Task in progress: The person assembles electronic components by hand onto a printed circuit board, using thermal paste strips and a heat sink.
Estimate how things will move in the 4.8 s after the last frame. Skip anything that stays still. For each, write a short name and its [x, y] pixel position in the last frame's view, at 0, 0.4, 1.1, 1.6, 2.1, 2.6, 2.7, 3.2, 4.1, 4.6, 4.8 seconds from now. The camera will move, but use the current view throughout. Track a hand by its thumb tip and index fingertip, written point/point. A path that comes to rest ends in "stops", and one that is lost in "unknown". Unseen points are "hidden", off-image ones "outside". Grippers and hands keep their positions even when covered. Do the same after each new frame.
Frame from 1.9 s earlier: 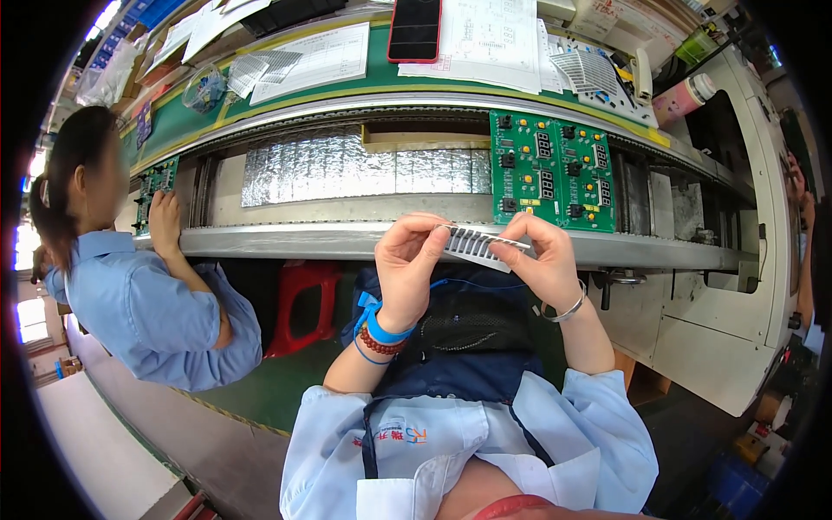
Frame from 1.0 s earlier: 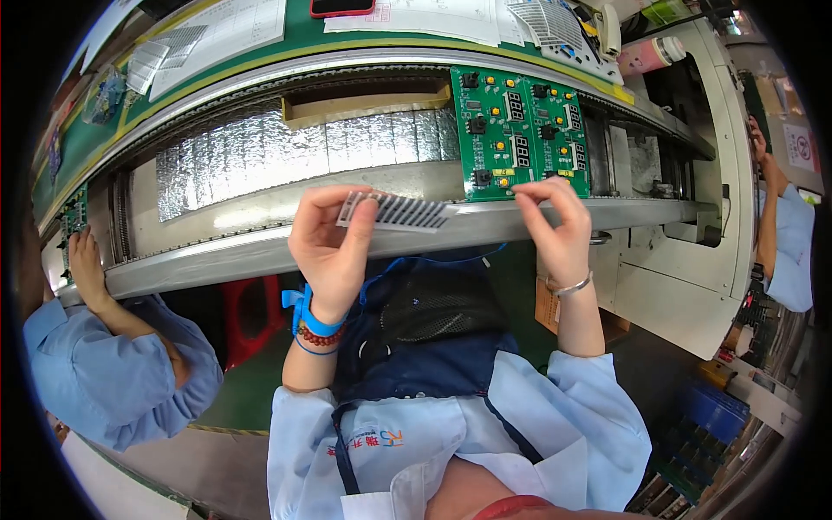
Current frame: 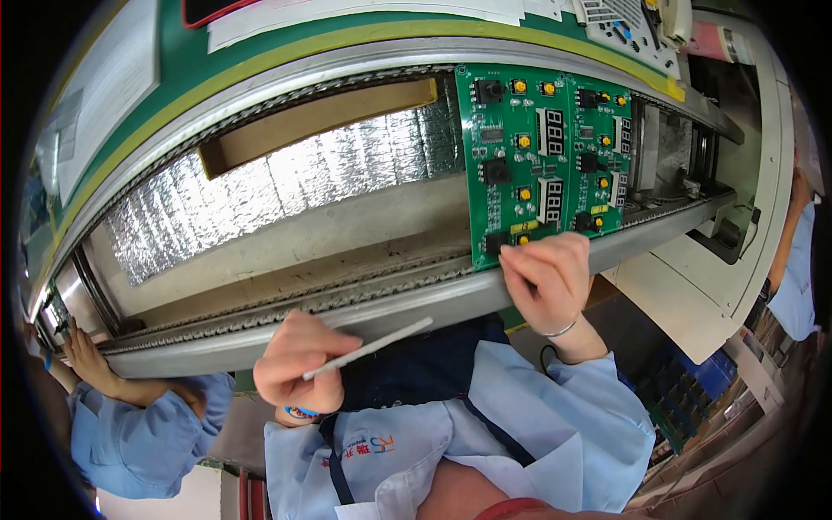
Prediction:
white sheet of grey thermal strips: [369, 348] [358, 362] [353, 352] [343, 367] [389, 299] [359, 311] [347, 306] [307, 142] [279, 55] [269, 61] [272, 51]
left hand: [337, 372]/[310, 358] [319, 386]/[291, 375] [324, 383]/[291, 366] [315, 384]/[283, 374] [345, 295]/[337, 287] [328, 310]/[322, 284] [320, 307]/[309, 275] [287, 151]/[274, 132] [248, 72]/[243, 64] [250, 81]/[236, 73] [252, 74]/[237, 64]
right hand: [506, 258]/[509, 254] [499, 281]/[504, 268] [512, 295]/[524, 288] [519, 304]/[522, 299] [446, 324]/[460, 283] [404, 322]/[415, 309] [391, 318]/[403, 304] [332, 147]/[333, 106] [326, 45]/[323, 38] [309, 59]/[313, 49] [296, 61]/[308, 45]

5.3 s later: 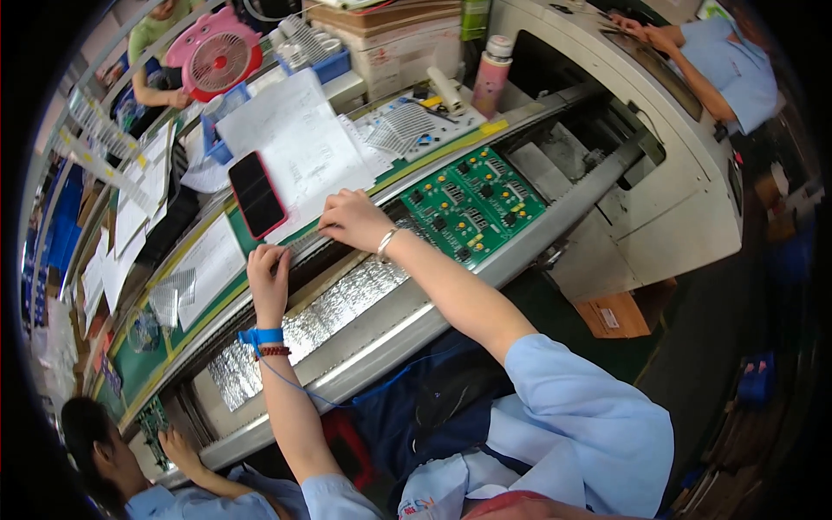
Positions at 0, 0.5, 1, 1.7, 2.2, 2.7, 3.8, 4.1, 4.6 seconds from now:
white sheet of grey thermal strips: [302, 243] [302, 229] [285, 254] [290, 260] [284, 258] [287, 258] [360, 193] [363, 201] [362, 204]
left hand: [290, 254]/[287, 253] [291, 245]/[288, 247] [300, 247]/[293, 237] [264, 252]/[264, 248] [256, 250]/[255, 245] [248, 253]/[254, 249] [354, 209]/[351, 203] [349, 210]/[346, 207] [343, 220]/[346, 210]
right hand: [326, 235]/[327, 232] [323, 221]/[326, 214] [311, 247]/[312, 232] [311, 248]/[317, 247] [307, 247]/[310, 246] [307, 247]/[312, 247] [381, 186]/[381, 181] [385, 194]/[386, 190] [388, 191]/[384, 192]

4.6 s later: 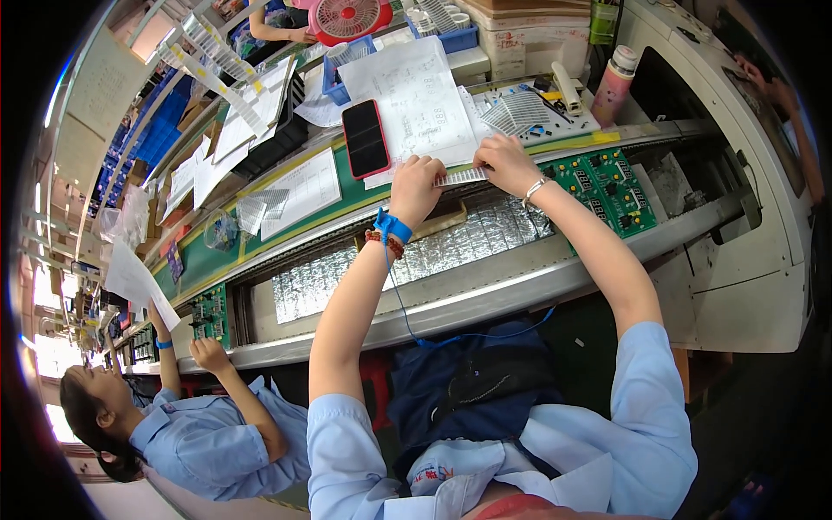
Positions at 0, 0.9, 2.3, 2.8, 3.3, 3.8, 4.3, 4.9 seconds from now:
white sheet of grey thermal strips: [458, 175] [452, 165] [323, 193] [345, 168] stops
green circuit board with displays: [599, 196] [599, 196] [619, 185] [623, 183] [544, 216] [452, 241] [437, 244] [438, 244]
left hand: [436, 185]/[441, 177] [430, 172]/[431, 163] [326, 190]/[318, 185] [345, 302]/[337, 294] [328, 310]/[326, 304] [447, 308]/[437, 276] [447, 294]/[435, 270] [433, 249]/[421, 230]
right hand: [485, 170]/[481, 169] [484, 159]/[479, 153] [660, 179]/[660, 182] [663, 176]/[663, 182] [607, 189]/[606, 207] [524, 230]/[529, 237] [491, 224]/[484, 199] [512, 244]/[500, 223]

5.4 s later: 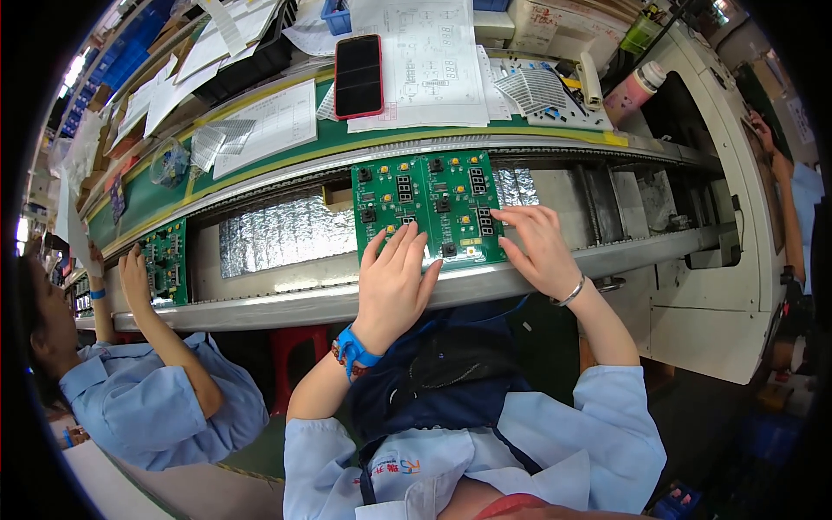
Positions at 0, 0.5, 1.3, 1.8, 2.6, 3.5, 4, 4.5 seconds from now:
green circuit board with displays: [426, 209] [446, 208] stops
left hand: [436, 263]/[423, 235] [459, 326]/[445, 283] [422, 351]/[411, 329] [447, 348]/[442, 324] [441, 338]/[428, 326] [423, 321]/[415, 308] [356, 304]/[340, 283] [304, 312]/[292, 299]
right hand: [504, 242]/[501, 217] [456, 322]/[454, 316] [423, 312]/[410, 323] [449, 352]/[444, 325] [442, 351]/[443, 330] [385, 340]/[394, 334] [380, 300]/[368, 293] [383, 287]/[366, 276]

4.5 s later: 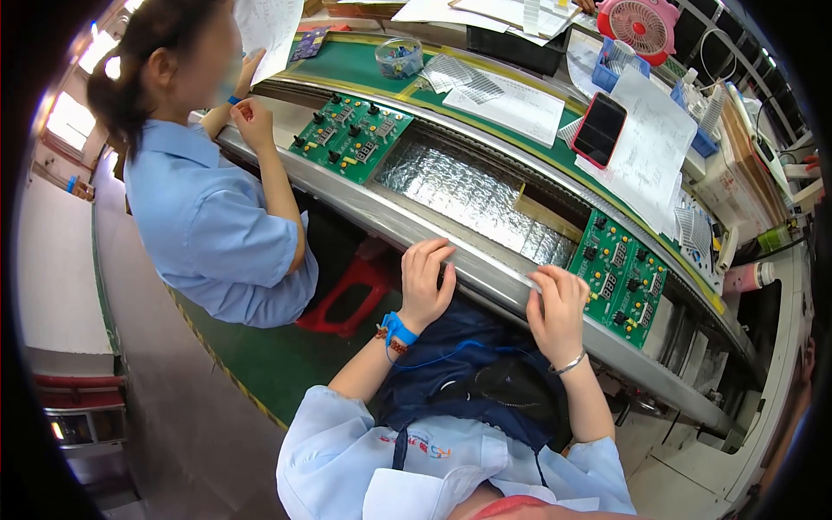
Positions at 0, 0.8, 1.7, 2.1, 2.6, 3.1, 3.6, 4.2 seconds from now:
green circuit board with displays: [350, 135] [361, 138] [447, 174] [548, 228] [568, 238] stops
left hand: [451, 265]/[452, 248] [347, 162]/[334, 147] [420, 202]/[416, 191] [519, 275]/[524, 253] [531, 292]/[540, 269] [517, 293]/[529, 276] [510, 293]/[521, 280] [553, 251]/[564, 234]
right hand: [538, 293]/[537, 277] [546, 285]/[562, 268] [654, 256]/[660, 245] [646, 248]/[647, 245] [593, 295]/[595, 280] [580, 281]/[586, 260] [542, 267]/[546, 262] [618, 266]/[618, 247]

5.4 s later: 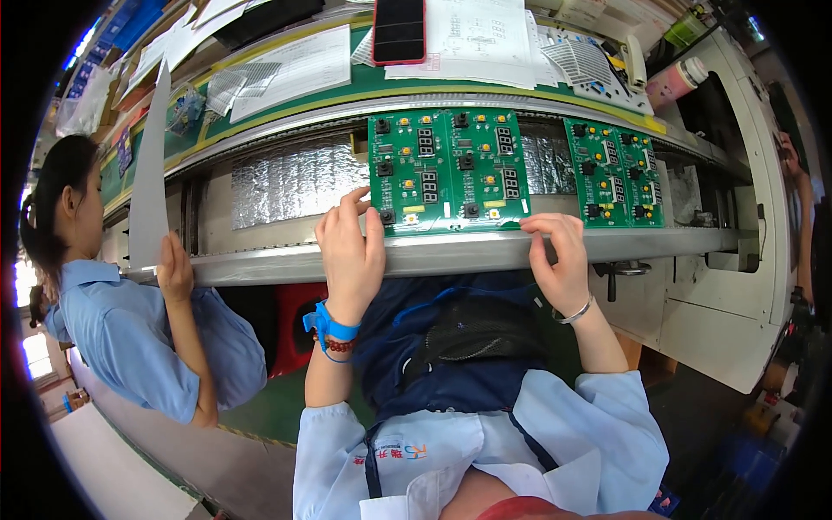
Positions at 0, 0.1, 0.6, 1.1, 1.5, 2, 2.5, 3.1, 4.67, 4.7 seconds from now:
green circuit board with displays: [447, 170] [466, 169] [506, 170] stops
left hand: [371, 214]/[363, 191] [393, 213]/[385, 190] [428, 216]/[420, 183] [379, 217]/[354, 186] [373, 217]/[351, 187] [369, 218]/[349, 188] [368, 212]/[347, 184] [360, 215]/[340, 186] [337, 219]/[323, 198] [337, 220]/[323, 198]

